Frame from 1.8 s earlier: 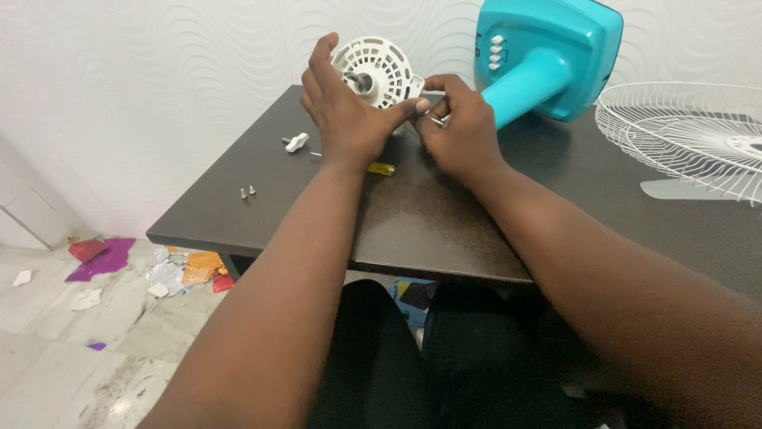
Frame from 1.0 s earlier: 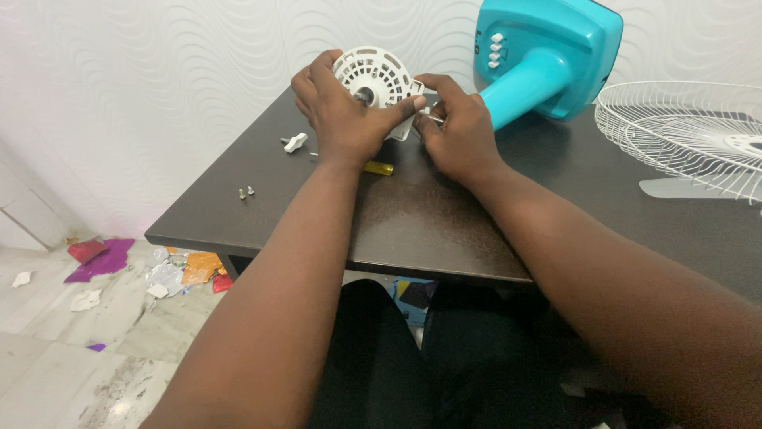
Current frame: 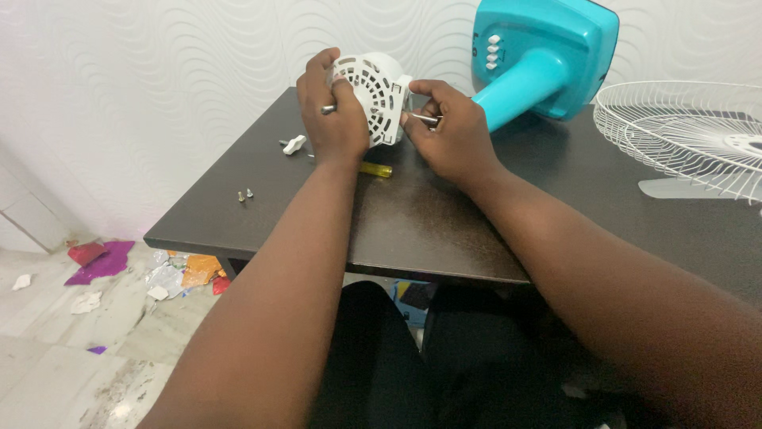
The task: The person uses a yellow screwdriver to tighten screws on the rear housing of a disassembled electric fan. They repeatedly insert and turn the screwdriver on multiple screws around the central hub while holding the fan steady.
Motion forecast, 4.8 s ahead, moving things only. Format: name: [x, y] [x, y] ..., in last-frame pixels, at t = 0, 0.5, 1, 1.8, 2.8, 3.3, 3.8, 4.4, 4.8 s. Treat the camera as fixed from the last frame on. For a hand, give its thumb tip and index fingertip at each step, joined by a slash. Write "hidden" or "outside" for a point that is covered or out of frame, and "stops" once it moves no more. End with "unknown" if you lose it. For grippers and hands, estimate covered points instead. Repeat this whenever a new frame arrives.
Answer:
yellow screwdriver: [368, 168] [368, 168] [368, 168] [368, 168] [395, 136] [410, 126] [417, 122] [423, 116] [424, 123]
left hand: [337, 81]/[333, 53] [320, 77]/[323, 53] [319, 77]/[318, 57] [342, 83]/[337, 57] [378, 86]/[345, 62] [392, 121]/[350, 62] [383, 151]/[346, 76] [383, 145]/[329, 89] [385, 138]/[335, 65]
right hand: [404, 120]/[414, 87] [393, 125]/[402, 66] [389, 126]/[396, 87] [405, 115]/[409, 76] [406, 141]/[407, 130] [420, 114]/[429, 112] [419, 112]/[429, 109] [416, 112]/[432, 105] [410, 124]/[433, 109]

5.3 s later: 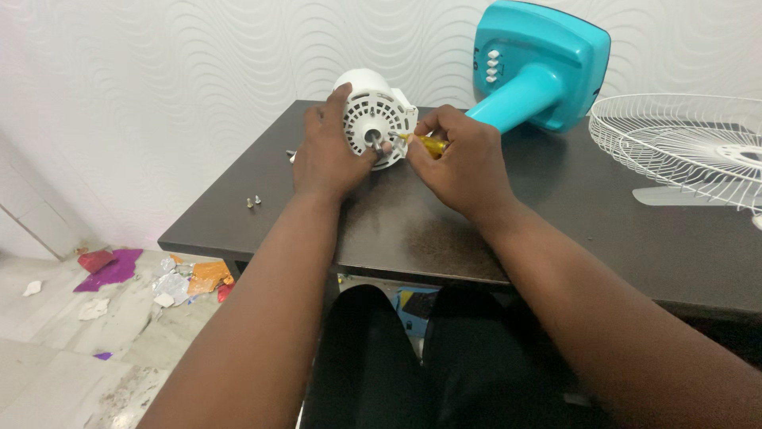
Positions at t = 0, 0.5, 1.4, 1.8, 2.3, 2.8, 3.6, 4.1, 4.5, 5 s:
left hand: [388, 151]/[343, 84] [388, 150]/[332, 100] [388, 150]/[329, 108] [390, 152]/[330, 112] [387, 152]/[341, 77] [390, 153]/[344, 76] [381, 153]/[350, 86] [393, 154]/[364, 83] [396, 151]/[364, 85] [394, 151]/[331, 85]
right hand: [413, 142]/[425, 132] [408, 143]/[427, 133] [414, 143]/[422, 135] [418, 140]/[424, 131] [414, 143]/[425, 136] [412, 140]/[427, 144] [416, 137]/[431, 141] [419, 130]/[437, 153] [407, 142]/[427, 150] [414, 138]/[434, 136]

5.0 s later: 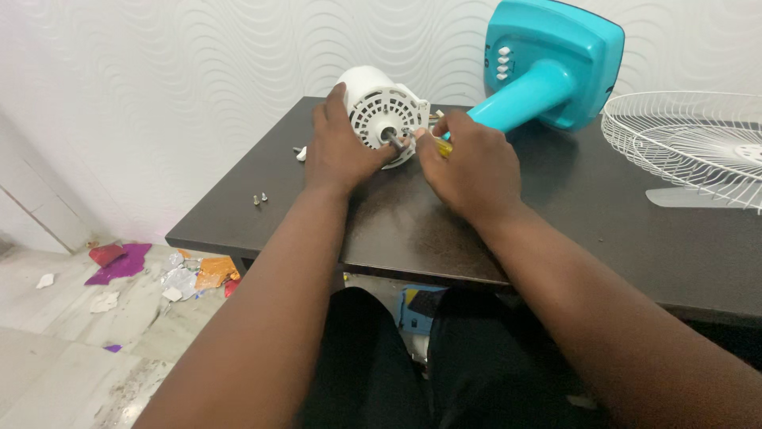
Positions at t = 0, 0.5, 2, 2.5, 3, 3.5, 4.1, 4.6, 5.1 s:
left hand: [399, 148]/[335, 82] [392, 152]/[342, 84] stops
right hand: [418, 135]/[439, 133] [415, 144]/[423, 132] [416, 147]/[435, 136] [416, 141]/[435, 131] [417, 145]/[429, 127] [416, 133]/[430, 129] [411, 146]/[414, 131] [407, 137]/[415, 134] [416, 133]/[429, 129]

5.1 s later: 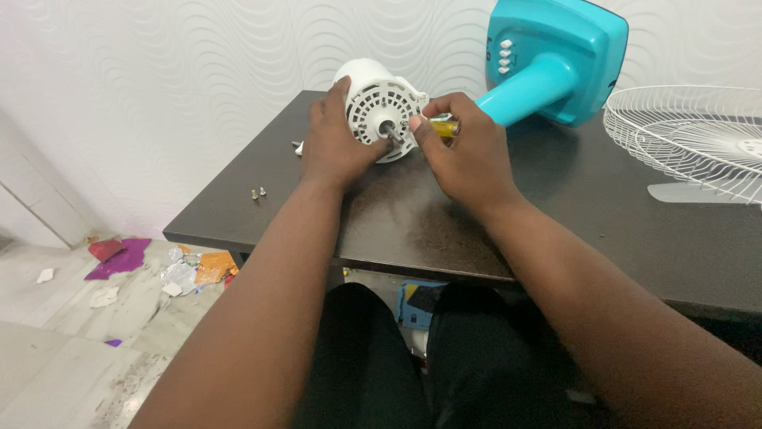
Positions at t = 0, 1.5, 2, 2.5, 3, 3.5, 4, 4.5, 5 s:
yellow screwdriver: [437, 126] [441, 81] [450, 96] [456, 93] [439, 114] [430, 122] [439, 117] [442, 124] [452, 106]
right hand: [417, 125]/[430, 121] [424, 78]/[430, 82] [443, 93]/[441, 91] [449, 87]/[448, 88] [418, 110]/[431, 109] [416, 128]/[424, 114] [413, 115]/[436, 114] [406, 117]/[417, 119] [425, 96]/[431, 105]

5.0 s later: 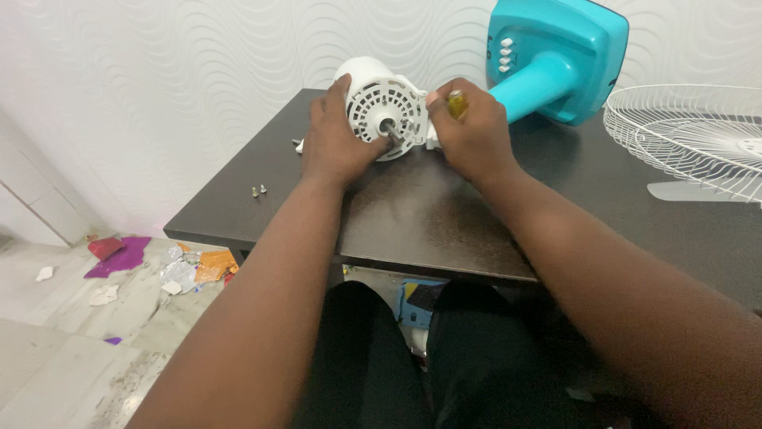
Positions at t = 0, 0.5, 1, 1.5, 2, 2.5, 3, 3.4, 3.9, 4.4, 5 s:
yellow screwdriver: [456, 106] [416, 119] [420, 120] [420, 118] [414, 117] [417, 118] [420, 116] [421, 118] [419, 118] [420, 117] [406, 115]
right hand: [430, 96]/[435, 105] [400, 126]/[411, 113] [407, 128]/[408, 115] [400, 130]/[412, 119] [398, 129]/[410, 115] [406, 127]/[405, 112] [402, 128]/[416, 111] [403, 129]/[412, 114] [406, 132]/[404, 116] [401, 130]/[411, 116] [399, 128]/[409, 108]

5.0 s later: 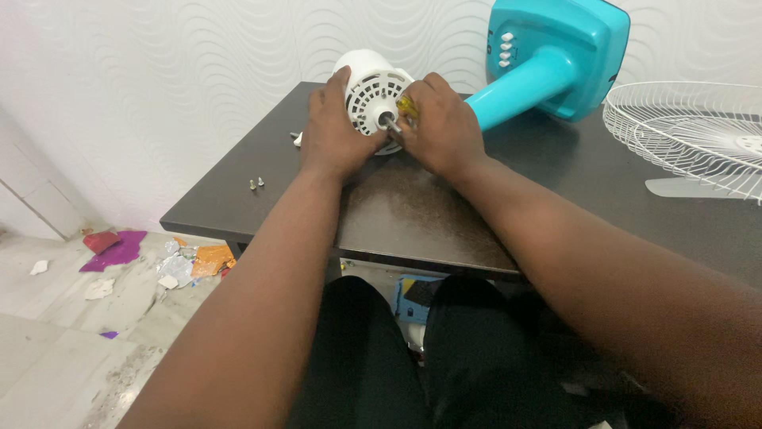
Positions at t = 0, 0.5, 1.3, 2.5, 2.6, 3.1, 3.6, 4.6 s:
yellow screwdriver: [407, 108] [433, 112] [437, 150] [409, 142] [409, 143] [405, 146] [401, 148] [400, 149]
left hand: [387, 137]/[341, 65] [388, 141]/[341, 68] [389, 145]/[338, 76] [393, 179]/[377, 177] [393, 180]/[381, 174] [393, 170]/[386, 169] [340, 152]/[338, 148] [303, 185]/[289, 189]
right hand: [399, 122]/[410, 101] [412, 121]/[422, 112] [425, 184]/[429, 176] [406, 172]/[408, 164] [405, 172]/[406, 167] [399, 172]/[402, 171] [393, 172]/[398, 171] [392, 171]/[400, 170]

